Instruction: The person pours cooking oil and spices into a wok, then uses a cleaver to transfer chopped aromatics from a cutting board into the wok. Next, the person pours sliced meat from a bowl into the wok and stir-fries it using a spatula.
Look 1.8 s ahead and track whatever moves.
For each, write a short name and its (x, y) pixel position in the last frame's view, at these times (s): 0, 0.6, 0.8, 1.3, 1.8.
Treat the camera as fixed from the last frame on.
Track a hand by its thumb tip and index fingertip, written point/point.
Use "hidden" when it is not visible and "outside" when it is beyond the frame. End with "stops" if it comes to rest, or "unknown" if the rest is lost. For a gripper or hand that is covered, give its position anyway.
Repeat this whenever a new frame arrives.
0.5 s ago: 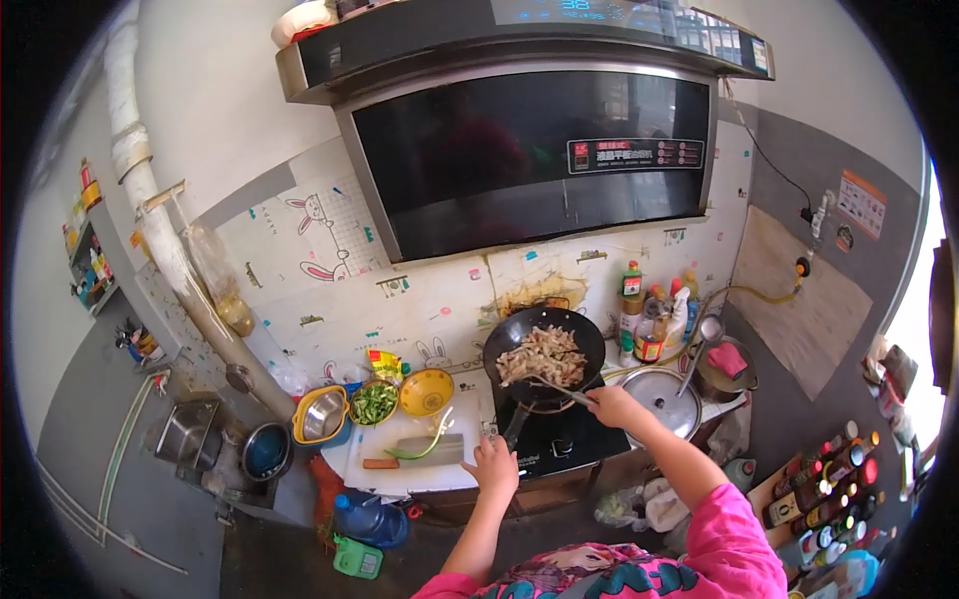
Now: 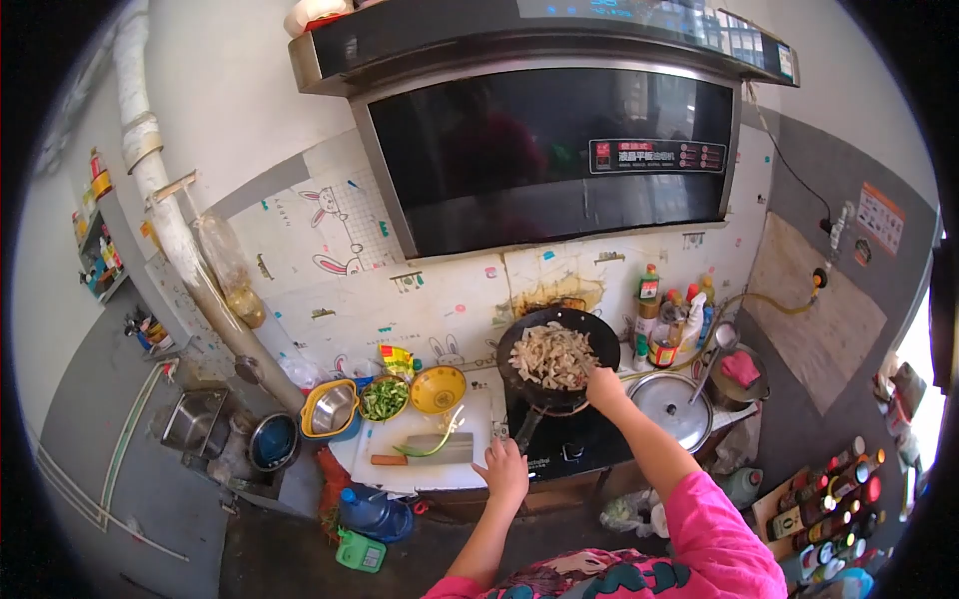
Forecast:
metal spatula: (578, 374) (616, 381) (625, 386) (588, 371) (585, 385)
right hand: (591, 382)/(591, 379) (656, 400)/(650, 388) (664, 398)/(658, 389) (603, 380)/(601, 373) (608, 405)/(599, 390)

